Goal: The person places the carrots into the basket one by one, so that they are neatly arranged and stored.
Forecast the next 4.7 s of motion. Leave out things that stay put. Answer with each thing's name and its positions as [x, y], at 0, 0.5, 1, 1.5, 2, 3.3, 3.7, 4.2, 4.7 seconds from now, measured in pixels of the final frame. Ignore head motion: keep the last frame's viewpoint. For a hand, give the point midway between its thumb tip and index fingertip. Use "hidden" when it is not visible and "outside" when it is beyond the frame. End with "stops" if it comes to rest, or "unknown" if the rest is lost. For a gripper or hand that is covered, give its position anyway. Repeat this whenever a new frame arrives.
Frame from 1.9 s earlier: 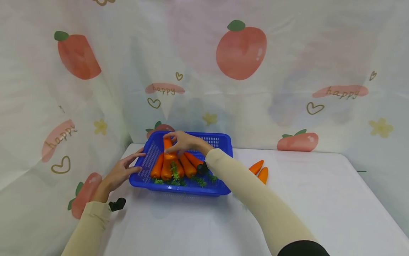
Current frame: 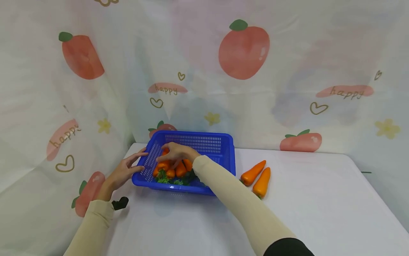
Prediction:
right hand: [168, 154] [170, 153] [177, 152] [209, 151] [242, 155] [267, 167] [268, 172] [267, 175] [267, 176]

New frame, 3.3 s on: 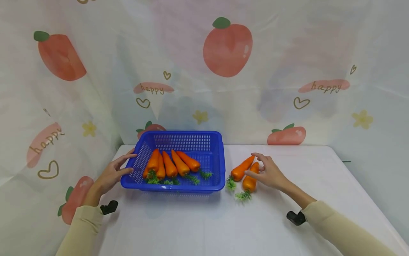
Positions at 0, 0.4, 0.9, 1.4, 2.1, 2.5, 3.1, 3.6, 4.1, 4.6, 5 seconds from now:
orange carrot with green leaves: [251, 178] [251, 178] [250, 177] [251, 178] [254, 178] [261, 167] [269, 145] [259, 141] [226, 134] [191, 138] [173, 144]
right hand: [256, 163] [256, 167] [256, 170] [256, 171] [258, 170] [264, 159] [273, 138] [263, 135] [228, 128] [194, 131] [175, 138]

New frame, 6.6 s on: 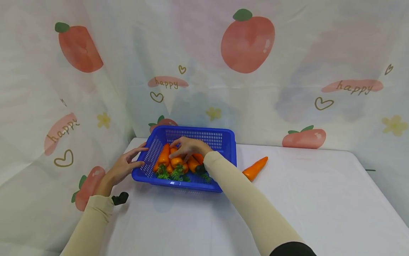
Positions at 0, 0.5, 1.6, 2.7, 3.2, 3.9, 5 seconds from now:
right hand: [177, 152] [180, 151] [226, 142] [257, 153] [257, 155] [259, 160] [257, 166]

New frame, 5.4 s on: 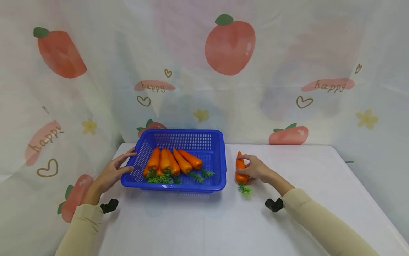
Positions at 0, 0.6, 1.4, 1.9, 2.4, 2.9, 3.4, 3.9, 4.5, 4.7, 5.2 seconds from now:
orange carrot with green leaves: [241, 169] [250, 160] [253, 141] [236, 137] [207, 139] [187, 142] [178, 149] [177, 155] stops
right hand: [244, 166] [252, 157] [257, 139] [238, 135] [209, 136] [189, 139] [180, 145] [178, 151] stops

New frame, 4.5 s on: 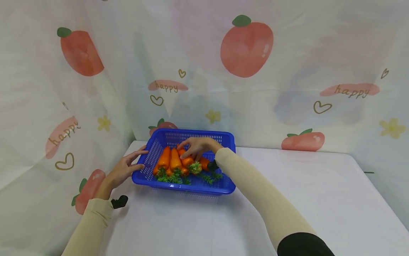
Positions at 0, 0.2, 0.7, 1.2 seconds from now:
left hand: [155, 158] [155, 158] [154, 155] [153, 135]
right hand: [186, 153] [186, 153] [187, 151] [185, 138]

